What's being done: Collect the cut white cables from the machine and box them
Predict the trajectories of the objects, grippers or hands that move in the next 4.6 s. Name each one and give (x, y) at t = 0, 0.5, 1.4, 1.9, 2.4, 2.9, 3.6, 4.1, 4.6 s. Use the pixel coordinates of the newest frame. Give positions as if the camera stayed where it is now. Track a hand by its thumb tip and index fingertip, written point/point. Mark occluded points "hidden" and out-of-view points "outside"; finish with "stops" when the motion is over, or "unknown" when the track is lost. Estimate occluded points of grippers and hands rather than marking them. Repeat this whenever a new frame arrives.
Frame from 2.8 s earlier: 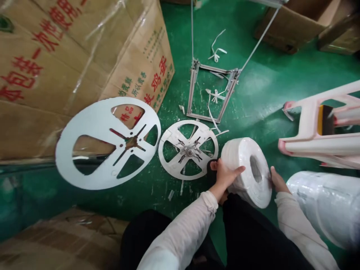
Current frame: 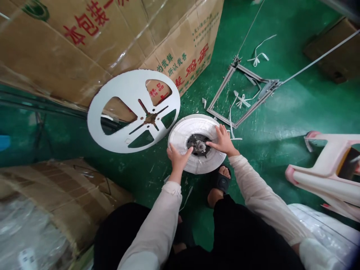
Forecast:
left hand: (191, 148)/(170, 143) (189, 153)/(172, 141) (195, 134)/(188, 119) (197, 158)/(198, 157) (205, 160)/(205, 153) (204, 159)/(204, 152) (204, 161)/(203, 151) stops
right hand: (207, 143)/(215, 126) (209, 141)/(215, 128) (206, 165)/(204, 162) (211, 157)/(209, 154) (208, 160)/(206, 155) (207, 160)/(208, 155) (211, 161)/(210, 154) stops

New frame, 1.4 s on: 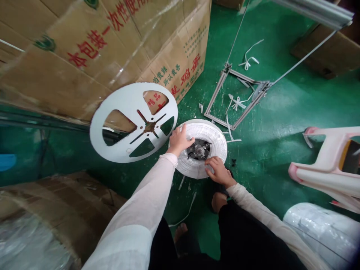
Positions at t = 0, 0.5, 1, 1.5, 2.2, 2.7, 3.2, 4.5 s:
left hand: (193, 138)/(185, 124) (196, 162)/(198, 161) (205, 163)/(205, 156) (203, 162)/(203, 156) (204, 165)/(203, 155) (204, 165)/(204, 155) (205, 166)/(204, 156) (203, 166)/(202, 160)
right hand: (206, 168)/(204, 165) (210, 160)/(208, 157) (208, 163)/(206, 159) (207, 163)/(207, 158) (210, 164)/(210, 157) (211, 163)/(212, 155) (210, 162)/(212, 156) (209, 161)/(208, 157)

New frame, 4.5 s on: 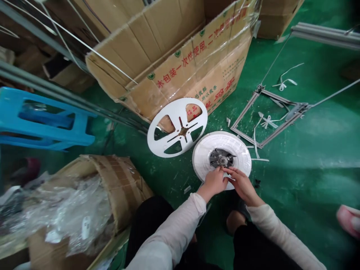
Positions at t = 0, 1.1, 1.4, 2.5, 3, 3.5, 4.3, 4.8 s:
white slotted reel cover disc: (179, 129) (210, 135) (226, 164) (222, 161) stops
left hand: (225, 175)/(224, 171) (162, 148)/(161, 153) (193, 167)/(194, 171) (192, 146)/(193, 150) (213, 157)/(209, 158) unknown
right hand: (231, 172)/(230, 168) (273, 151)/(265, 143) (266, 154)/(266, 153) (258, 168)/(259, 170) (255, 155)/(256, 148) (256, 155)/(260, 148) (254, 154)/(255, 152) (254, 155)/(255, 152)

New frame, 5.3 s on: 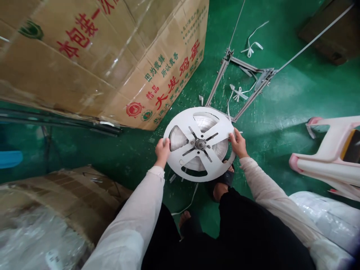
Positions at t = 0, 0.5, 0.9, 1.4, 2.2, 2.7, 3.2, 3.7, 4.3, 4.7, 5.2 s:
small black wing nut: hidden hidden hidden hidden (235, 154) (235, 154) (235, 154) (235, 152) (227, 170) (219, 173) (211, 143)
left hand: (167, 139)/(168, 143) (172, 141)/(166, 133) (186, 149)/(189, 138) (188, 147)/(191, 137) (189, 144)/(190, 132) (189, 149)/(190, 135) (193, 154)/(190, 137) (193, 152)/(191, 137) (218, 163)/(224, 168) (221, 170)/(218, 177) (217, 173)/(217, 177)
right hand: (229, 133)/(231, 128) (224, 134)/(229, 125) (210, 145)/(211, 134) (212, 144)/(213, 133) (189, 162)/(186, 158) (210, 151)/(208, 142) (206, 148)/(212, 135) (236, 157)/(235, 149) (224, 172)/(225, 169) (218, 176)/(216, 170) (212, 146)/(212, 143)

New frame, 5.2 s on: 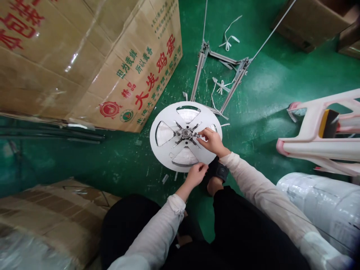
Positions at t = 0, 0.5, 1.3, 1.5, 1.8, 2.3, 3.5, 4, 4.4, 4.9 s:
white slotted reel cover disc: (186, 136) (184, 138) (186, 139) (189, 137) (190, 137) (189, 137) (176, 148) (176, 150) (175, 151) (173, 152)
white reel base with metal hub: (186, 134) (186, 134) (186, 134) (186, 134) (191, 140) (189, 140) (176, 150) (178, 152) (176, 152) (173, 152)
coil of white cable: (186, 137) (186, 137) (186, 137) (186, 137) (190, 139) (189, 138) (176, 149) (177, 151) (176, 152) (174, 152)
left hand: (207, 165)/(207, 170) (204, 165)/(204, 169) (200, 171)/(198, 174) (200, 171)/(197, 173) (199, 171)/(196, 174) (195, 171)/(191, 173) (158, 175)/(155, 179) unknown
right hand: (199, 139)/(199, 136) (194, 139)/(194, 138) (230, 155)/(227, 151) (225, 155)/(224, 148) (216, 155)/(212, 148) (200, 171)/(201, 157) (198, 185)/(192, 176) (191, 190)/(185, 182) (206, 157)/(204, 154) (205, 154)/(204, 149)

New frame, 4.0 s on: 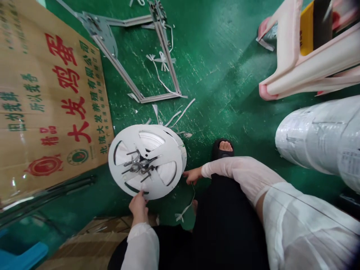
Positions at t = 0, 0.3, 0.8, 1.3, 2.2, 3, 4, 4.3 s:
white slotted reel cover disc: (145, 162) (144, 163) (143, 165) (135, 176) (119, 193) (136, 174) (146, 173) (117, 219)
white reel base with metal hub: (151, 161) (149, 162) (145, 164) (130, 179) (111, 192) (129, 177) (139, 178) (74, 228)
coil of white cable: (149, 161) (148, 162) (147, 164) (134, 176) (126, 186) (139, 172) (140, 175) (98, 209)
right hand: (183, 187)/(177, 181) (188, 148)/(185, 146) (185, 145)/(183, 140) (178, 147)/(178, 146) (107, 186)/(106, 185) (130, 158)/(132, 158) unknown

